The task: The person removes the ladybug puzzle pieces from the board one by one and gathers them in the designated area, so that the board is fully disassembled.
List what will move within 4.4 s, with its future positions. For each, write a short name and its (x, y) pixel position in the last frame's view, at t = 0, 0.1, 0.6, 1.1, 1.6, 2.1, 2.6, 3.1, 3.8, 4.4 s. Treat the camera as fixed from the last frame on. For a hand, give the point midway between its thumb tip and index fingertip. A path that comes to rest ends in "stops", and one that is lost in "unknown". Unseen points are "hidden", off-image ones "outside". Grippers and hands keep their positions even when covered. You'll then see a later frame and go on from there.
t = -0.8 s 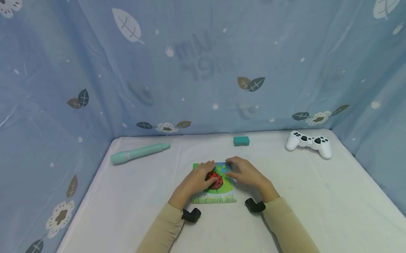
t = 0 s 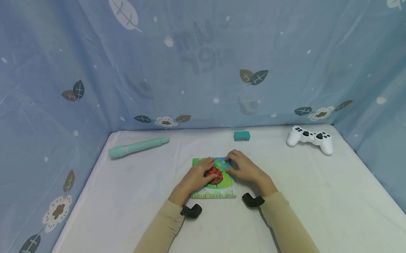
blue and green corner puzzle piece: (224, 164) (224, 163) (223, 163) (224, 164) (224, 164) (239, 160) (270, 160) (291, 162) stops
right hand: (227, 167) (227, 167) (228, 166) (227, 166) (227, 164) (242, 160) (274, 159) (295, 161) (296, 163) (282, 155)

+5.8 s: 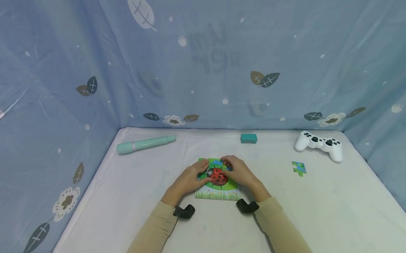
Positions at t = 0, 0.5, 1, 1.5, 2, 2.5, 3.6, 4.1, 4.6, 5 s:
blue, green and red edge puzzle piece: (217, 165) (218, 164) (218, 164) (218, 162) (220, 161) (240, 157) (276, 162) stops
right hand: (222, 166) (221, 167) (221, 166) (221, 165) (224, 162) (244, 158) (282, 163) (282, 162) (272, 160) (247, 162)

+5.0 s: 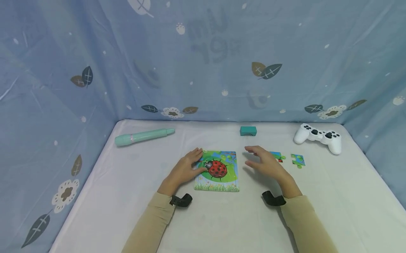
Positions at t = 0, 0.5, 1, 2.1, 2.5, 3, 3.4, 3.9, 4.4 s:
green corner puzzle piece: (206, 156) (206, 156) (206, 156) (205, 156) (204, 156) (206, 156) (216, 155) (247, 154) (256, 154)
right hand: (247, 156) (216, 155) (209, 160) (208, 159) (209, 160) (211, 160) (220, 154) (252, 154) (262, 154)

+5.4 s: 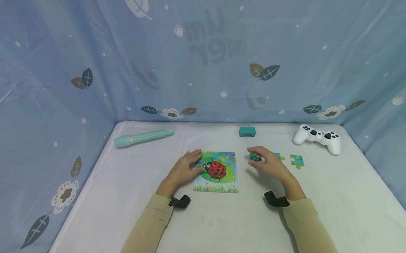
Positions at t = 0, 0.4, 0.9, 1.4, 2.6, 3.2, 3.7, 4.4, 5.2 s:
light green and red edge puzzle piece: (228, 171) (228, 171) (228, 171) (228, 170) (284, 171) (301, 176) stops
left hand: (205, 162) (220, 174) (221, 176) (221, 176) (220, 177) (220, 176) (220, 176) (219, 175) (213, 174)
right hand: (250, 157) (234, 168) (232, 172) (232, 171) (290, 172) (307, 177) (308, 176) (289, 170) (222, 168)

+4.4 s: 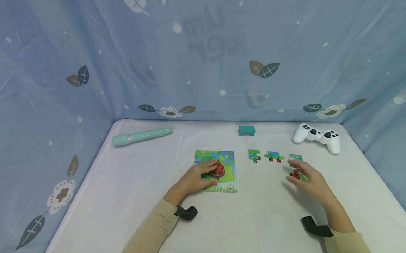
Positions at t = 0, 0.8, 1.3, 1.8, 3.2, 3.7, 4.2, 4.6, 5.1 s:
red black-spotted puzzle piece: (216, 171) (216, 171) (214, 169) (215, 168) (264, 169) (278, 171) stops
right hand: (289, 170) (221, 168) (216, 169) (216, 168) (268, 168) (281, 171) (281, 171) (282, 169) (249, 167)

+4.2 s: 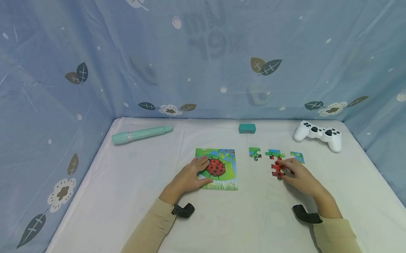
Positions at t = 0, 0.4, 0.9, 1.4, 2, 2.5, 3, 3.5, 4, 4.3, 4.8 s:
green puzzle piece with ladybug head: hidden hidden (203, 168) (203, 168) (203, 168) (203, 167) (203, 166) (208, 164) (239, 161) (255, 167) (257, 169)
left hand: (212, 171) (212, 172) (206, 168) (200, 170) stops
right hand: (282, 170) (283, 167) (250, 165) (211, 167) (208, 169) (208, 169) (208, 168) (213, 164) (244, 163) (260, 168) (263, 170)

